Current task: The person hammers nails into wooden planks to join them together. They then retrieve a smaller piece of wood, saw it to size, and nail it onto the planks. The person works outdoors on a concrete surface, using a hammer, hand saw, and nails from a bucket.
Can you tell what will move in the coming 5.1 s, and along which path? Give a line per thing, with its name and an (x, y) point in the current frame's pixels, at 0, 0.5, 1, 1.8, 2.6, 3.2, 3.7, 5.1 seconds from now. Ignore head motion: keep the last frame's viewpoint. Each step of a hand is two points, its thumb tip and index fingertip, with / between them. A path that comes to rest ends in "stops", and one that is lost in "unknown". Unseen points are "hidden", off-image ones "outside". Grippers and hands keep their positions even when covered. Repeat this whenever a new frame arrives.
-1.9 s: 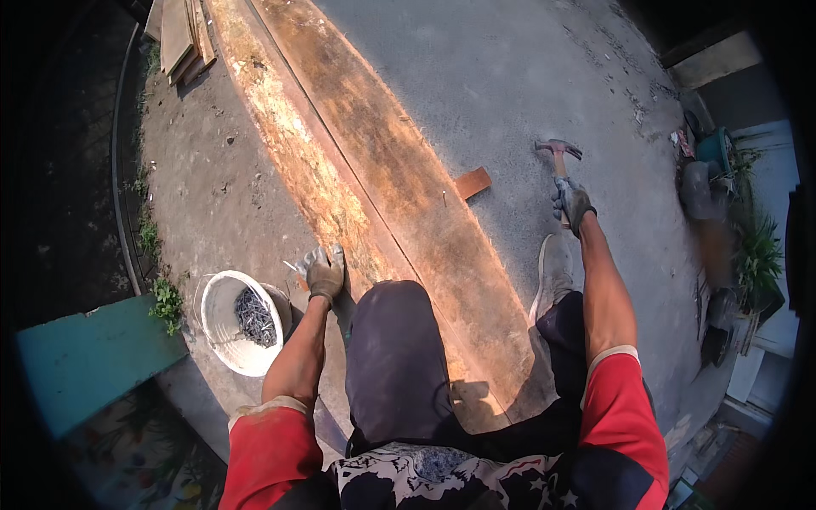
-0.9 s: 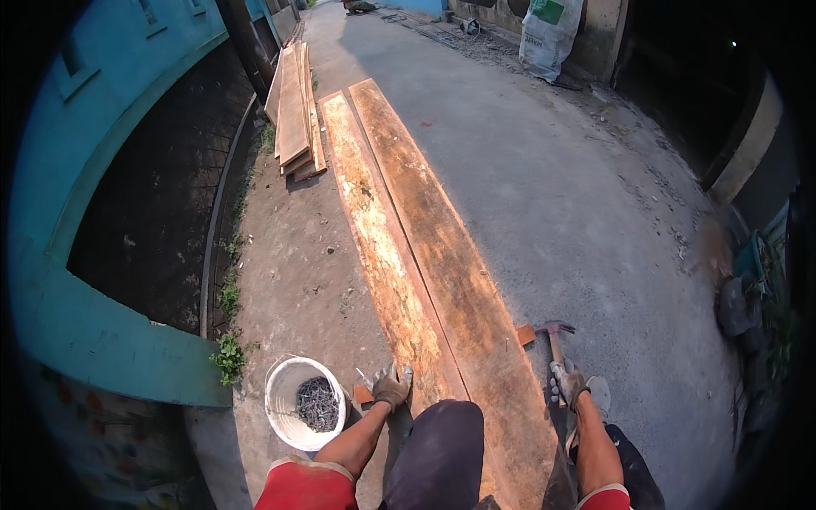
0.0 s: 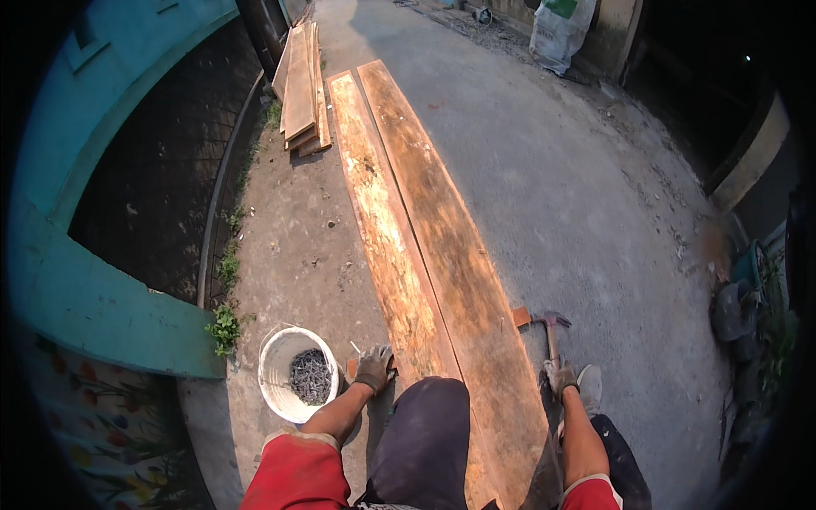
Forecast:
claw hammer with wooden handle: (551, 337) (543, 341) (550, 349) (550, 349) (550, 349) (550, 349) (550, 349) (583, 387)
short reddish wooden batten: (519, 316) (512, 319) (526, 317) (375, 397) (375, 405) (414, 441) (550, 380) (402, 438)
long dark brown plank: (449, 240) (449, 240) (449, 240) (449, 240) (501, 420) (506, 442) (507, 402) (475, 352)
long pale mottled plank: (393, 255) (393, 255) (393, 255) (393, 255) (455, 434) (462, 452) (456, 420) (413, 365)
left hand: (393, 370)/(389, 349) (387, 374)/(382, 351) (395, 372)/(388, 346) (401, 406)/(395, 383) (397, 404)/(393, 381) (407, 450)/(404, 427) (407, 446)/(404, 425) (321, 404)/(315, 392)
right hand: (546, 363)/(561, 360) (538, 366)/(558, 353) (518, 357)/(531, 351) (551, 374)/(563, 370) (538, 410)/(541, 410) (547, 412)/(549, 405) (538, 411)/(540, 404) (592, 415)/(600, 420)

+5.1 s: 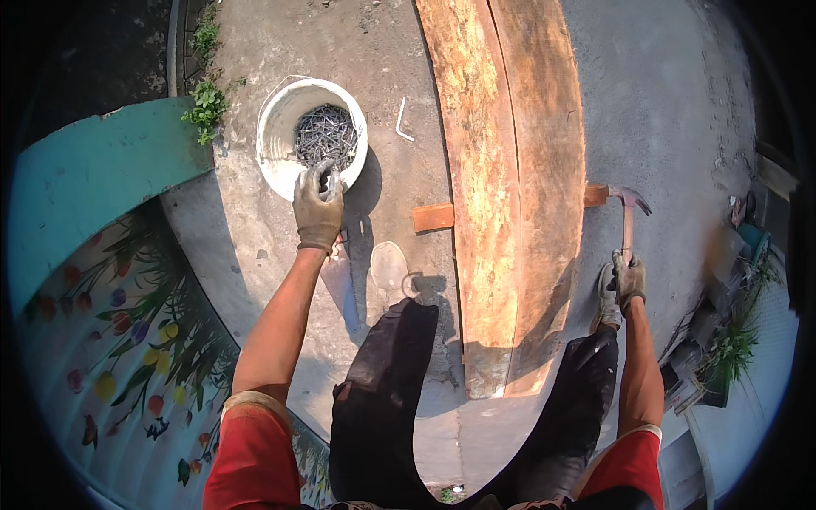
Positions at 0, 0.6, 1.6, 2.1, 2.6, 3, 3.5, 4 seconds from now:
claw hammer with wooden handle: (629, 223) (527, 264) (528, 248) (525, 248) (519, 253) (523, 262) (524, 261) (579, 238)
left hand: (341, 179)/(332, 164) (326, 129)/(319, 117) (306, 127)/(308, 119) (387, 182)/(388, 176) (421, 176)/(423, 175) (426, 199)/(425, 194) (421, 231)/(428, 222) (423, 231)/(431, 224)
right hand: (616, 250)/(620, 259) (514, 293)/(531, 290) (509, 278)/(519, 273) (506, 271)/(512, 273) (487, 277)/(506, 269) (513, 275)/(524, 273) (502, 280)/(508, 280) (566, 236)/(565, 236)

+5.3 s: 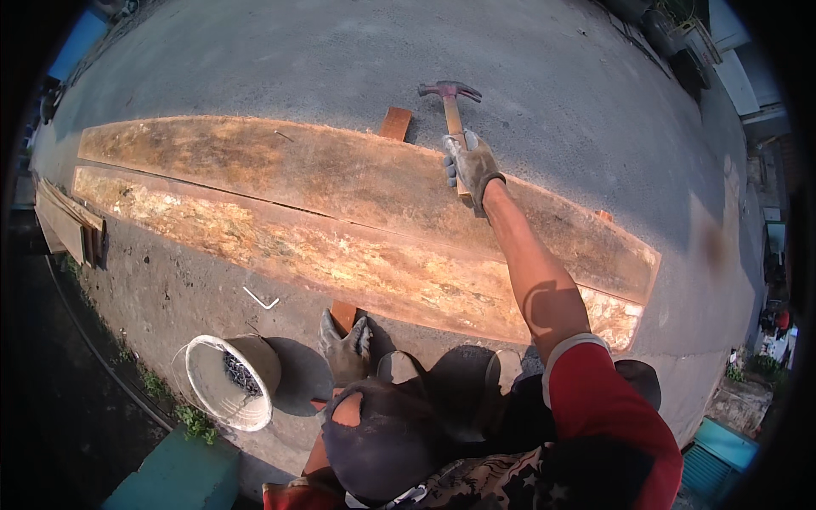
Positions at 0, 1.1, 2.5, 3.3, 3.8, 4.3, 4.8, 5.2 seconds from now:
claw hammer with wooden handle: (453, 116) (461, 119) (414, 166) (419, 170) (413, 144) (418, 186) (422, 178) (412, 182)
short reddish wooden batten: (343, 314) (338, 309) (388, 122) stops
thin metal nail: (283, 135) (283, 135) (283, 135) (283, 135) (283, 135) (285, 134) (364, 191) (368, 192)
left hand: (366, 331)/(360, 320) (354, 325)/(352, 314) (384, 165)/(379, 159) (365, 187)/(345, 166) (363, 190)/(342, 169) (295, 135)/(288, 136) (362, 189)/(363, 180) (372, 202)/(366, 191)
right hand: (448, 142)/(451, 144) (460, 161)/(466, 147) (449, 206)/(439, 171) (446, 209)/(449, 187) (437, 196)/(445, 171) (444, 224)/(452, 201) (445, 215)/(453, 189) (437, 238)/(441, 208)

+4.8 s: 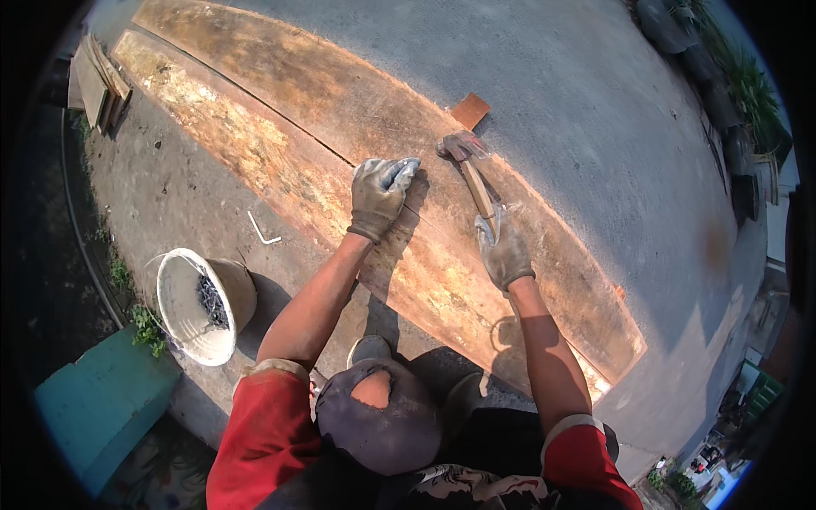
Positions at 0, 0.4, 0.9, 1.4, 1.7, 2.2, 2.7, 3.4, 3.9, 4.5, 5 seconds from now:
claw hammer with wooden handle: (473, 177) (470, 181) (481, 190) (450, 213) (494, 210) (445, 200) (457, 179) (449, 218) (434, 192) (418, 233) (497, 178)
thin metal nail: hidden hidden hidden hidden hidden hidden hidden (287, 297) (384, 233) (391, 203) hidden
left hand: (413, 163)/(416, 154) (417, 181)/(414, 167) (418, 181)/(415, 167) (424, 183)/(415, 163) (396, 189)/(383, 160) (196, 314)/(189, 303) (211, 289)/(205, 278) (278, 309)/(277, 301) (385, 245)/(380, 230) (386, 208)/(380, 196) (355, 243)/(340, 215)
right hand: (481, 223)/(498, 201) (471, 247)/(487, 219) (472, 260)/(486, 227) (467, 256)/(478, 226) (468, 259)/(481, 232) (457, 251)/(472, 224) (463, 246)/(476, 232) (412, 291)/(416, 278) (411, 266)/(420, 257) (437, 284)/(448, 264) (443, 285)/(459, 248)

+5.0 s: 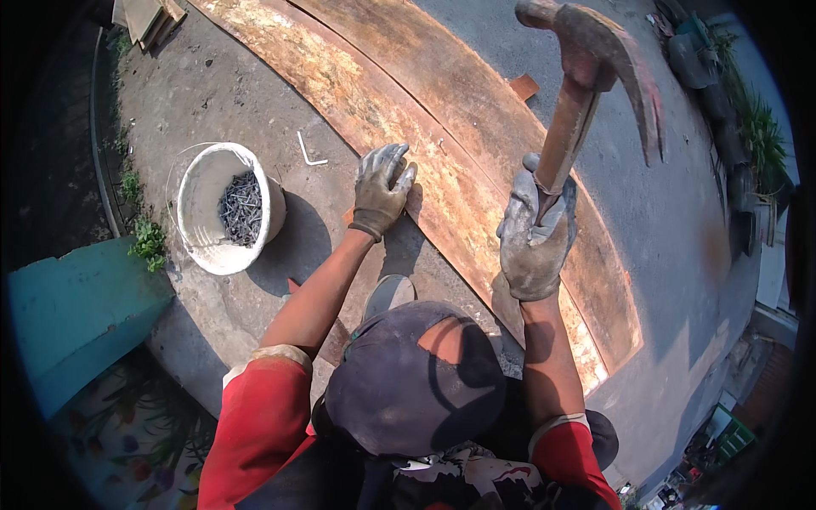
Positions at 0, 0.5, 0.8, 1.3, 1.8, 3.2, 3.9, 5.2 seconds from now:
claw hammer with wooden handle: (573, 112) (659, 133) (514, 133) (483, 179) (519, 171) (515, 173) (457, 186) (498, 197)
thin metal nail: hidden hidden hidden hidden hidden (332, 166) (413, 161) hidden
left hand: (410, 174)/(401, 146) (388, 187)/(367, 170) (401, 188)/(379, 167) (251, 179)/(248, 169) (259, 203)/(255, 194) (318, 160)/(323, 154) (412, 169)/(411, 159) (353, 202)/(347, 186)
right hand: (520, 190)/(530, 168) (527, 176)/(532, 156) (505, 203)/(512, 196) (484, 232)/(497, 222) (506, 225)/(513, 218) (502, 228)/(501, 228) (459, 245)/(469, 224) (468, 239)/(476, 220)

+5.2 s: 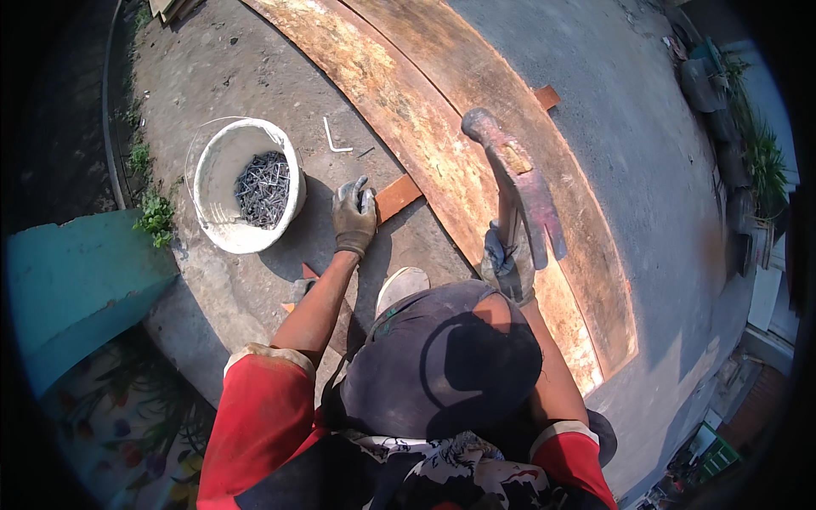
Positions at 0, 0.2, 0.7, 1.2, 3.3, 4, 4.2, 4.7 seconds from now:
claw hammer with wooden handle: (513, 198) (475, 160) (544, 197) (423, 200) hidden hidden hidden hidden
left hand: (367, 194)/(363, 178) (364, 211)/(360, 196) (380, 220)/(363, 205) (371, 225)/(353, 208) unknown
right hand: (482, 235)/(490, 218) (482, 227)/(492, 212) (488, 232)/(487, 222) (446, 249)/(452, 235) outside unknown

